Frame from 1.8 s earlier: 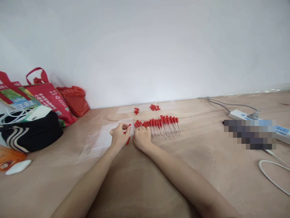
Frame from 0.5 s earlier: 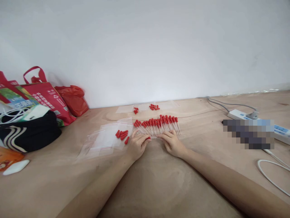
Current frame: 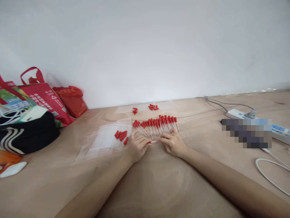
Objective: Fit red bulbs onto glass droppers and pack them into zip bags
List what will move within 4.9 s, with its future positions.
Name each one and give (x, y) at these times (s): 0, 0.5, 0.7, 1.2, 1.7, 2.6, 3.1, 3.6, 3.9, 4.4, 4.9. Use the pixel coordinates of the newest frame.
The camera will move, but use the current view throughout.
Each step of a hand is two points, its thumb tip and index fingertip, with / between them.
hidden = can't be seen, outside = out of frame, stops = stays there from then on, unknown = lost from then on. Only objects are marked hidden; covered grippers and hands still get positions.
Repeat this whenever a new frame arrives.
red rubber bulb: (149, 142) (150, 144) (150, 145) (149, 142) (150, 145) (165, 120) (158, 116) stops
glass dropper tube: (155, 141) (155, 142) (155, 143) (154, 141) (155, 143) (166, 127) hidden hidden hidden hidden hidden
left hand: (151, 143)/(151, 144) (151, 143)/(151, 145) (151, 144)/(151, 146) (150, 142)/(153, 140) (150, 144)/(153, 145) (137, 139)/(133, 133) (133, 140)/(129, 137) (132, 139)/(128, 137) (132, 139)/(128, 137) (132, 139)/(128, 138) (129, 139)/(125, 139)
right hand: (165, 141)/(155, 140) (164, 143)/(156, 141) (164, 144)/(155, 143) (158, 141)/(155, 139) (159, 143)/(158, 145) (165, 122)/(164, 120) (157, 124)/(158, 123) (143, 130)/(146, 130) (145, 130)/(147, 133) (143, 129)/(142, 129) (141, 132)/(142, 132)

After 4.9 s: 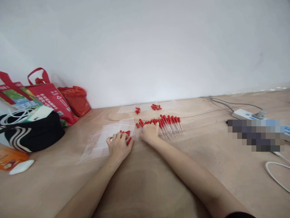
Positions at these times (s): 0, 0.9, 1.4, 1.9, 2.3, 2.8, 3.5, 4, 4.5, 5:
red rubber bulb: (129, 140) (139, 140) (150, 134) (150, 135) (151, 138) (153, 141) (153, 144) (151, 140) (151, 140) (161, 126)
glass dropper tube: (141, 136) (161, 146) (158, 146) (157, 136) (156, 138) (159, 140) (157, 142) (155, 139) (155, 139) (164, 132)
left hand: (132, 139)/(128, 139) (140, 139)/(140, 137) (150, 134)/(151, 134) (151, 136)/(152, 135) (152, 138)/(154, 138) (153, 140)/(155, 142) (154, 143)/(154, 146) (153, 141)/(154, 141) (152, 139)/(153, 139) (146, 135)/(142, 126)
right hand: (144, 131)/(144, 131) (170, 144)/(173, 145) (160, 145)/(164, 145) (161, 134)/(163, 135) (160, 139)/(162, 140) (161, 138)/(163, 140) (159, 140)/(160, 144) (157, 138)/(160, 145) (157, 139)/(157, 144) (164, 131)/(163, 133)

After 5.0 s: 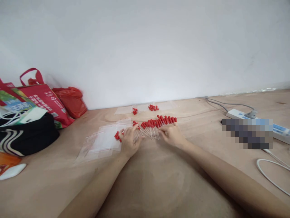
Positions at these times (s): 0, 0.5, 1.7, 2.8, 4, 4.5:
red rubber bulb: (158, 127) (173, 121) hidden hidden hidden hidden
glass dropper tube: (161, 133) (174, 128) hidden hidden hidden hidden
red rubber bulb: hidden hidden hidden (126, 133) (149, 139) (150, 144)
glass dropper tube: hidden hidden (139, 135) (159, 144) (157, 139) (157, 143)
left hand: (143, 136)/(139, 127) (131, 133)/(129, 131) (128, 134)/(128, 133) (123, 133)/(123, 133) (148, 140)/(150, 140) (151, 143)/(152, 145)
right hand: (161, 132)/(160, 133) (172, 124)/(172, 122) (140, 132)/(141, 133) (167, 144)/(170, 145) (162, 139)/(163, 142) (162, 142)/(163, 144)

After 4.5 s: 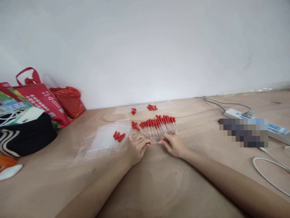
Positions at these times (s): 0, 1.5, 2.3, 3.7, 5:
red rubber bulb: (148, 144) (164, 120) hidden hidden hidden
glass dropper tube: (155, 143) (168, 126) hidden hidden hidden
red rubber bulb: hidden hidden (122, 128) (136, 131) (148, 140)
glass dropper tube: hidden hidden hidden (149, 135) (156, 140)
left hand: (149, 143)/(150, 145) (142, 139)/(141, 131) (126, 130)/(126, 129) (136, 132)/(138, 130) (150, 141)/(151, 142)
right hand: (160, 142)/(162, 144) (166, 125)/(166, 128) (154, 126)/(156, 125) (154, 139)/(156, 140) (163, 140)/(160, 140)

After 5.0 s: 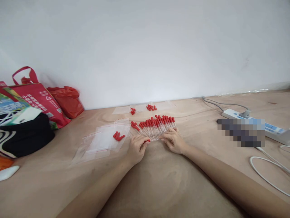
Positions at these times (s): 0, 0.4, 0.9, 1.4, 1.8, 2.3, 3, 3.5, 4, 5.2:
red rubber bulb: (148, 140) (148, 143) (148, 145) (142, 136) (142, 124) hidden hidden hidden hidden hidden
glass dropper tube: (155, 140) (156, 141) (156, 144) (150, 141) (146, 130) hidden hidden hidden hidden hidden
red rubber bulb: hidden hidden hidden hidden (122, 137) (122, 138) (127, 133) (146, 140) (146, 139) (148, 145)
glass dropper tube: hidden hidden hidden hidden hidden (133, 135) (141, 134) (154, 143) (155, 139) (155, 144)
left hand: (149, 141)/(151, 142) (150, 143)/(150, 144) (150, 145)/(151, 147) (141, 137)/(142, 133) (122, 132)/(121, 132) (123, 135)/(120, 135) (128, 132)/(126, 135) (147, 141)/(148, 137) (147, 140)/(149, 139) (150, 146)/(149, 148)
right hand: (163, 140)/(159, 140) (165, 140)/(161, 141) (160, 142)/(160, 146) (152, 141)/(154, 144) (145, 128)/(146, 129) (135, 133)/(136, 133) (146, 137)/(148, 138) (159, 146)/(162, 144) (161, 139)/(162, 141) (160, 142)/(161, 145)

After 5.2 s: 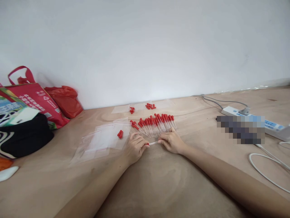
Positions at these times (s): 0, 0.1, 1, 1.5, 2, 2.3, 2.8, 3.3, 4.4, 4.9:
red rubber bulb: (147, 144) (148, 146) (148, 147) (145, 124) (143, 120) hidden hidden hidden hidden hidden
glass dropper tube: (154, 143) (154, 143) (153, 145) (149, 129) hidden hidden hidden hidden hidden hidden
red rubber bulb: hidden hidden hidden hidden (121, 132) (120, 133) (125, 133) (138, 136) (148, 144) (147, 146)
glass dropper tube: hidden hidden hidden hidden hidden (132, 133) (133, 134) (157, 135) (154, 142) (154, 143)
left hand: (149, 144)/(148, 146) (149, 145)/(149, 147) (150, 146)/(148, 147) (125, 128)/(125, 127) (121, 133)/(120, 132) (123, 133)/(120, 133) (124, 134)/(123, 131) (138, 136)/(140, 135) (149, 144)/(150, 146) (150, 146)/(149, 148)
right hand: (159, 141)/(160, 143) (159, 141)/(161, 143) (155, 142)/(158, 150) (148, 128)/(148, 132) (142, 126)/(144, 125) (133, 132)/(135, 131) (138, 134)/(139, 135) (165, 139)/(159, 135) (161, 141)/(157, 142) (160, 143)/(158, 146)

